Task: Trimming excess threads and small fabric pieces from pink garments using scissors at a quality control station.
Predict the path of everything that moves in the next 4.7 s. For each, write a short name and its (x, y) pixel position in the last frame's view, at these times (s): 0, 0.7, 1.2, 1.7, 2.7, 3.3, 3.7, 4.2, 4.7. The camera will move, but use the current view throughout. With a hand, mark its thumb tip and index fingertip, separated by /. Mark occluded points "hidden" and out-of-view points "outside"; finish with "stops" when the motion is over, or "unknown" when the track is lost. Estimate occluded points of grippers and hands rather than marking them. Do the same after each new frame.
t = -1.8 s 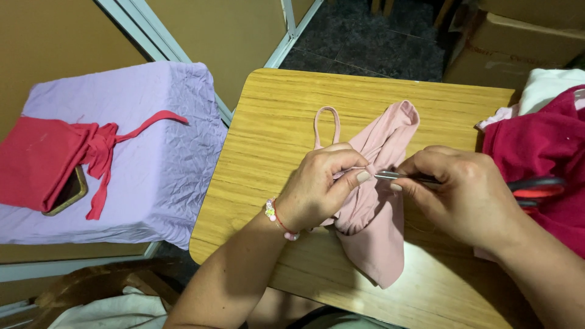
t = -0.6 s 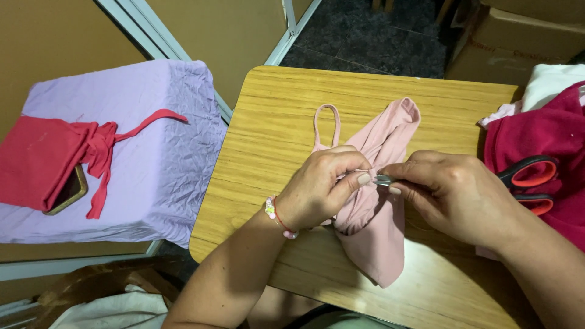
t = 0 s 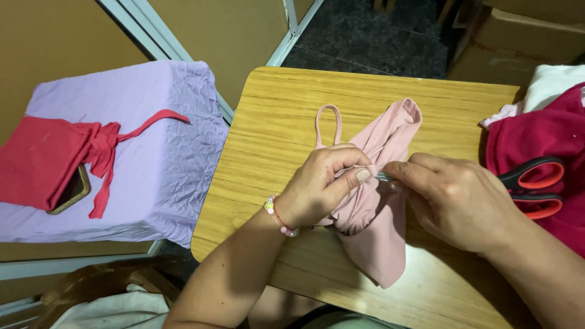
scissors with red and black handles: (472, 183) (465, 180) (455, 183) (476, 169) (471, 186) (479, 188) (479, 189) (479, 188) (484, 184)
right hand: (407, 193)/(388, 170) (391, 189)/(393, 161) (397, 181)/(388, 174) (417, 164)/(415, 160) (416, 188)/(386, 165) (402, 189)/(411, 186) (402, 189)/(400, 179) (404, 193)/(391, 172) (417, 174)/(408, 160)

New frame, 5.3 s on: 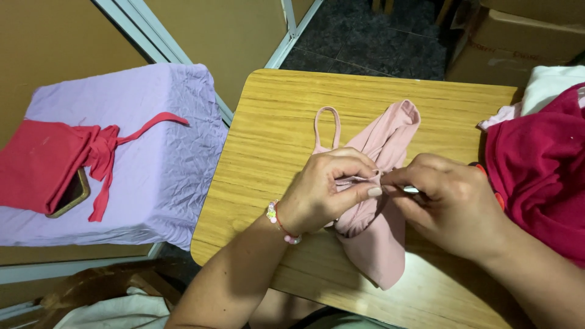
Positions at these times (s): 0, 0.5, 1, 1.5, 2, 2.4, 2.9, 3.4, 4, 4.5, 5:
scissors with red and black handles: (454, 190) (465, 184) (467, 177) (480, 189) (480, 192) (478, 193) (478, 193) (478, 192) (469, 192) (469, 186) (465, 189)
left hand: (379, 192)/(376, 184) (371, 182)/(377, 181) (371, 179)/(376, 177) (360, 174)/(370, 171) (362, 176)/(372, 173) (363, 178)/(370, 176) (363, 179)/(369, 176) (363, 180)/(369, 178) (365, 178)/(374, 176) (368, 179)/(374, 178) (373, 179)/(374, 182)
right hand: (390, 194)/(387, 182) (401, 184)/(400, 176) (436, 192)/(405, 128) (403, 191)/(396, 174) (400, 188)/(400, 181) (402, 189)/(407, 185) (402, 190)/(399, 181) (401, 192)/(393, 176) (388, 195)/(389, 173) (401, 184)/(399, 175) (386, 196)/(385, 173)

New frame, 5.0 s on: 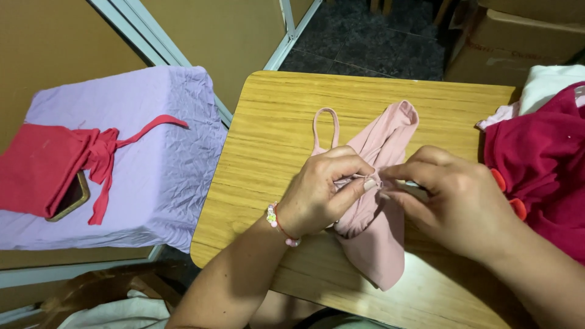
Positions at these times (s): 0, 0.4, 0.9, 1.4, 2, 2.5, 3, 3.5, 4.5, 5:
scissors with red and black handles: (464, 190) (458, 193) (482, 170) (485, 192) (477, 190) (475, 187) (473, 189) (473, 191) (485, 187) (465, 190)
right hand: (386, 198)/(384, 175) (390, 194)/(386, 184) (440, 183)/(442, 94) (423, 196)/(392, 162) (399, 189)/(406, 185) (393, 186)/(397, 178) (392, 190)/(392, 176) (392, 192)/(385, 180) (412, 177)/(402, 165) (396, 187)/(396, 179)

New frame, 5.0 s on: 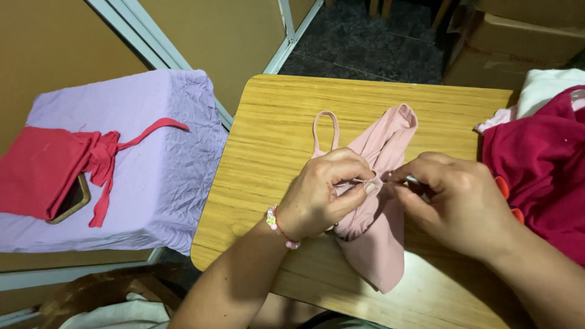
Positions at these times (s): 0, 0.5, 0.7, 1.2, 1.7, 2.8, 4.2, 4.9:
scissors with red and black handles: (464, 192) (457, 195) (473, 187) (464, 191) (475, 190) (471, 199) (466, 191) (482, 196)
left hand: (373, 186)/(372, 188) (374, 187)/(372, 188) (371, 184)/(374, 181) (359, 178)/(363, 177) (361, 181)/(363, 179) (366, 183)/(364, 183) (371, 188)/(376, 185) (368, 184)/(372, 183)
right hand: (396, 189)/(396, 181) (387, 197)/(385, 186) (411, 173)/(418, 120) (426, 194)/(390, 166) (403, 189)/(395, 182) (391, 191)/(388, 178) (397, 187)/(396, 175) (431, 196)/(399, 149)

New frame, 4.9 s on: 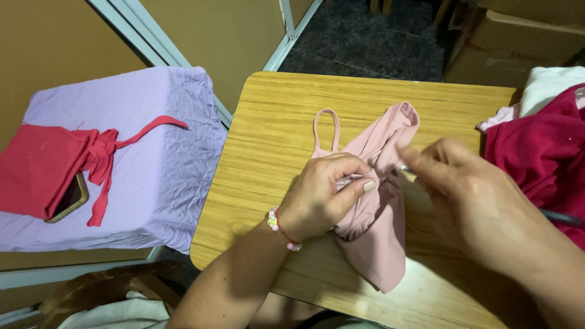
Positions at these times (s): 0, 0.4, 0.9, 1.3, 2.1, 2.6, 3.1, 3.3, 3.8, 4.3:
right hand: (433, 195)/(400, 148) (411, 198)/(404, 190) (403, 194)/(397, 182) (395, 197)/(388, 177) (400, 197)/(391, 174) (407, 198)/(409, 192) (399, 198)/(392, 180) (398, 195)/(391, 181) (404, 190)/(397, 177) (404, 199)/(406, 191)

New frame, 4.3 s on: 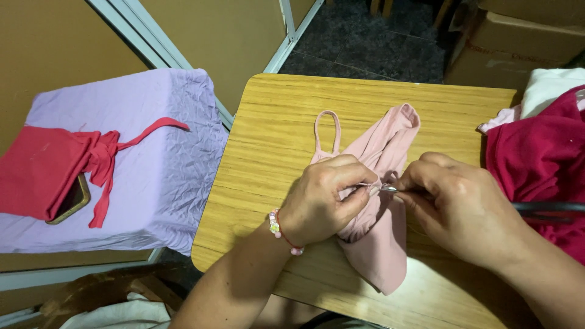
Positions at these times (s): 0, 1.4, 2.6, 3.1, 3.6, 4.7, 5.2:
scissors with red and black handles: (483, 201) (489, 195) (480, 185) (476, 180) (485, 198) stops
right hand: (405, 200)/(406, 192) (407, 184)/(403, 173) (417, 173)/(418, 172) (444, 192)/(416, 120) (404, 199)/(398, 181) (398, 193)/(397, 180) (401, 193)/(396, 180)

